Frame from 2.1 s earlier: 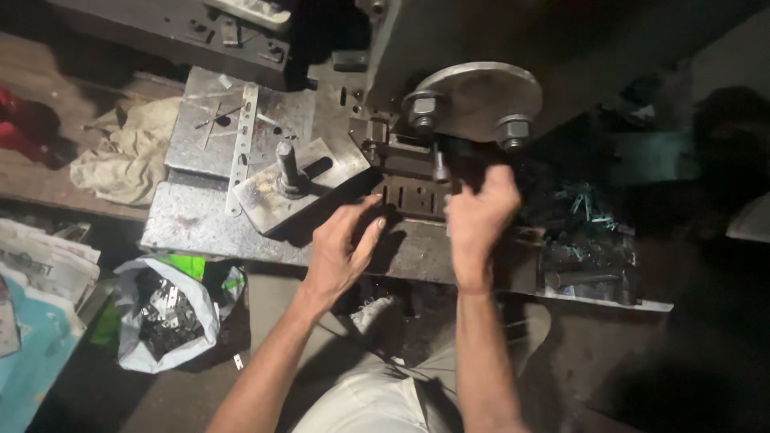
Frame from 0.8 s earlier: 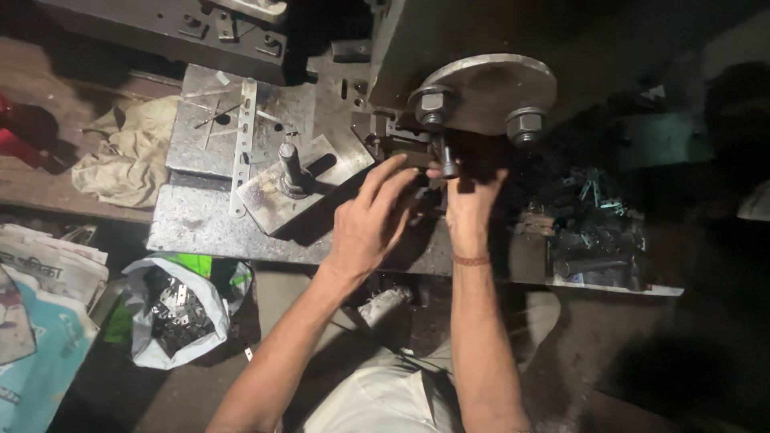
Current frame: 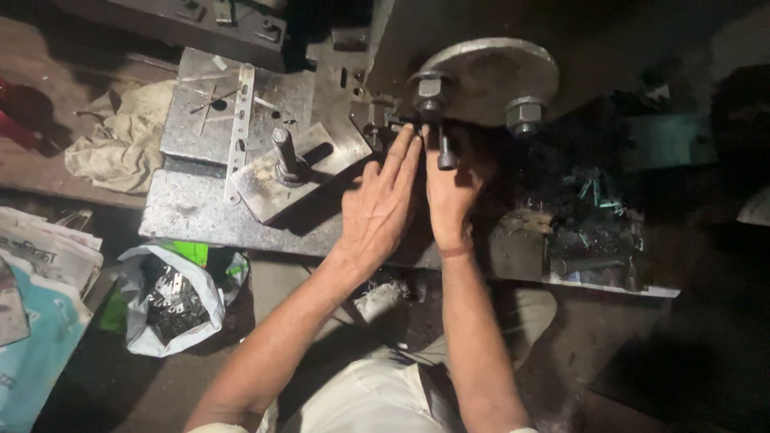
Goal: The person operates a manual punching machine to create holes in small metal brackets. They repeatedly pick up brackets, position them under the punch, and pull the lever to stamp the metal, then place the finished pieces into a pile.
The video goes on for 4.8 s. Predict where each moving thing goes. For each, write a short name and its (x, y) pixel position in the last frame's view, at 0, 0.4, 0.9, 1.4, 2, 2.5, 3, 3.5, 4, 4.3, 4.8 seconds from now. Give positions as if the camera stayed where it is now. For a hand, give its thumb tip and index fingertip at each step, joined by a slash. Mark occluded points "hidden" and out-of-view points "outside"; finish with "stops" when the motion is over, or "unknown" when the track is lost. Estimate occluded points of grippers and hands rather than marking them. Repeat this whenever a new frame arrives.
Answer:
small flat metal bracket: (409, 126) (419, 178) hidden hidden (185, 321) hidden hidden hidden hidden hidden hidden
small flat metal bracket: (468, 184) (468, 184) (466, 195) (485, 221) (451, 256) (431, 261) (408, 266) (423, 179) (446, 164) (450, 180) (414, 200)
left hand: (398, 191)/(413, 136) (386, 201)/(402, 165) (385, 215)/(409, 185) (405, 203)/(413, 190) (194, 322)/(190, 314) (326, 304)/(325, 279) (400, 258)/(397, 240) (399, 218)/(374, 158) (380, 203)/(367, 174) (374, 192)/(362, 167) (409, 199)/(402, 171)
right hand: (428, 131)/(436, 136) (500, 211)/(511, 201) (453, 216)/(466, 217) (474, 238)/(481, 243) (447, 274)/(449, 271) (387, 304)/(385, 284) (412, 289)/(419, 260) (438, 204)/(444, 196) (448, 155)/(450, 158) (462, 188)/(459, 176) (434, 204)/(441, 189)

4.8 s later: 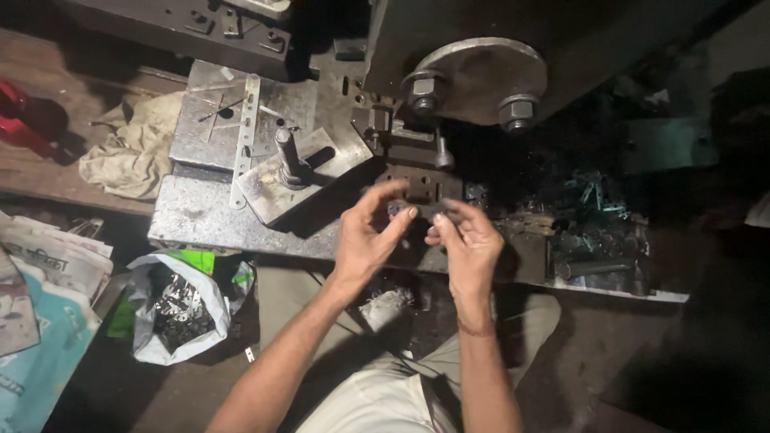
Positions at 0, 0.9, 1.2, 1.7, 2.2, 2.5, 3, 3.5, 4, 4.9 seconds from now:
small flat metal bracket: (420, 212) (400, 147) (400, 139) hidden hidden hidden (170, 355) hidden hidden hidden
small flat metal bracket: hidden hidden hidden hidden hidden hidden (466, 245) (391, 282) (404, 256) (431, 153)
left hand: (415, 211)/(407, 184) (403, 214)/(413, 168) (390, 209)/(404, 155) (364, 204)/(392, 154) (421, 250)/(423, 224) (392, 256)/(405, 231) (173, 355)/(166, 348) (192, 321)/(186, 312) (402, 262)/(398, 233) (377, 220)/(370, 195)
right hand: (439, 216)/(446, 201) (416, 146)/(426, 152) (418, 141)/(434, 148) (479, 202)/(500, 188) (500, 239)/(512, 225) (483, 228)/(492, 218) (469, 249)/(479, 236) (401, 307)/(400, 293) (414, 277)/(416, 260) (429, 161)/(439, 180)

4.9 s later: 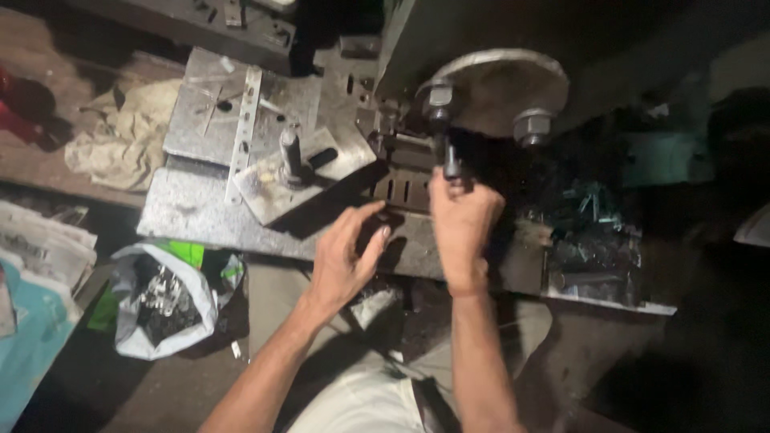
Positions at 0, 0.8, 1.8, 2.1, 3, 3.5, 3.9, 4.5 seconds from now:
small flat metal bracket: (440, 162) (423, 177) (407, 153) hidden hidden hidden hidden hidden
small flat metal bracket: hidden hidden hidden hidden hidden (464, 254) (439, 242) (471, 179)
left hand: (385, 231)/(379, 206) (404, 210)/(390, 178) (388, 219)/(407, 169) (394, 222)/(405, 192) (388, 248)/(395, 225) (458, 256)/(455, 226) (450, 241)/(443, 220) (405, 231)/(396, 203)
right hand: (438, 171)/(446, 191) (455, 195)/(461, 193) (434, 164)/(440, 161) (503, 237)/(513, 226) (482, 229)/(492, 219) (471, 256)/(475, 251) (445, 263)/(447, 252) (475, 191)/(470, 194)

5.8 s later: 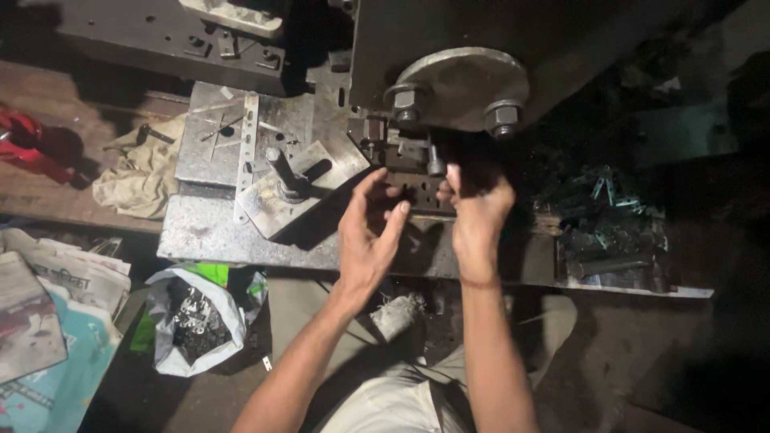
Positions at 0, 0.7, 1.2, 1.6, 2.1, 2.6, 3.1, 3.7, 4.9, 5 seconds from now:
small flat metal bracket: (417, 154) (400, 160) (400, 161) (404, 152) (401, 143) (397, 165) (394, 187) stops
left hand: (404, 204)/(383, 170) (403, 205)/(399, 174) (403, 208)/(402, 175) (408, 215)/(408, 173) (388, 209)/(397, 155) (399, 220)/(390, 176) (395, 232)/(405, 210) (396, 236)/(408, 218) (379, 250)/(367, 230) (369, 235)/(360, 219)
right hand: (452, 170)/(461, 168) (443, 155)/(453, 145) (441, 153)/(448, 146) (434, 161)/(439, 158) (425, 161)/(427, 160) (403, 175)/(402, 170) (535, 208)/(549, 207) (552, 215)/(563, 213) (470, 283)/(476, 265) (481, 268)/(488, 251)

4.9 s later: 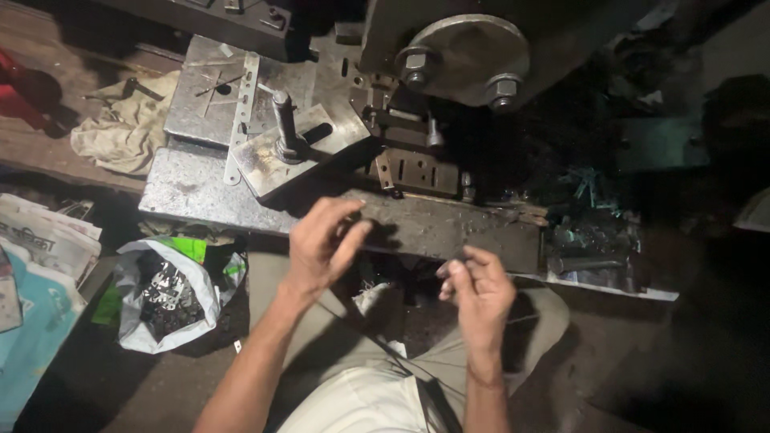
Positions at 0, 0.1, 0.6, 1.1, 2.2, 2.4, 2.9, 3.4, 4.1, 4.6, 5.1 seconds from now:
small flat metal bracket: (455, 265) (464, 254) (459, 145) (470, 133) (455, 153) (444, 154) (411, 115) (416, 121) (406, 114) hidden hidden
left hand: (368, 224)/(358, 203) (360, 210)/(352, 192) (358, 209)/(353, 197) (356, 208)/(351, 196) (353, 207)/(349, 194) (351, 206)/(348, 194) (370, 193)/(369, 175) (404, 187)/(412, 142) (390, 180)/(408, 128) (382, 171)/(409, 123) (358, 224)/(364, 207)
right hand: (455, 267)/(462, 250) (467, 252)/(474, 237) (455, 154)/(461, 146) (471, 156)/(471, 142) (444, 147)/(448, 158) (462, 169)/(455, 156) (448, 142)/(474, 136) (445, 136)/(463, 125) (431, 133)/(433, 141) (465, 219)/(482, 201) (516, 234)/(527, 222)

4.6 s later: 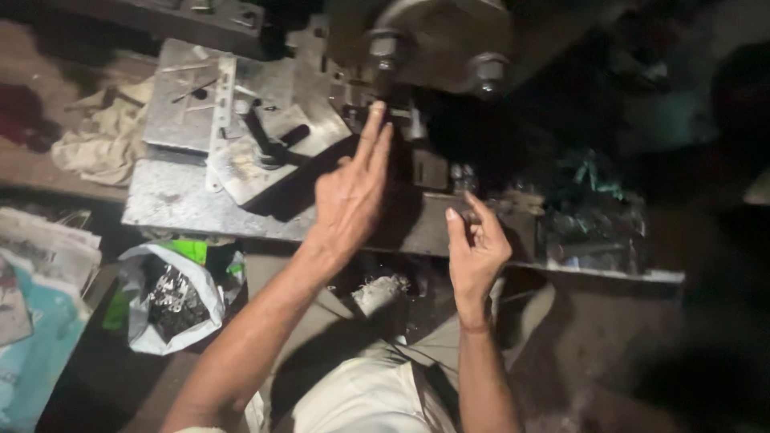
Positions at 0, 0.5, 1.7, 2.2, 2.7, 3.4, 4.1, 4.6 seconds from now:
small flat metal bracket: hidden hidden hidden (481, 172) (433, 214) (422, 150) (438, 173) (384, 137)
left hand: (360, 171)/(384, 119) (341, 228)/(345, 211) (345, 235)/(342, 212) (387, 242)/(385, 220) (437, 222)/(445, 207) (362, 205)/(345, 178) (364, 207)/(351, 187) (366, 210)/(356, 188)
right hand: (451, 212)/(467, 192) (506, 221)/(516, 208) (477, 180)/(487, 163) (491, 182)/(498, 177) (445, 233)/(448, 213) (434, 161)/(440, 165) (432, 184)/(443, 175) (385, 160)/(390, 150)

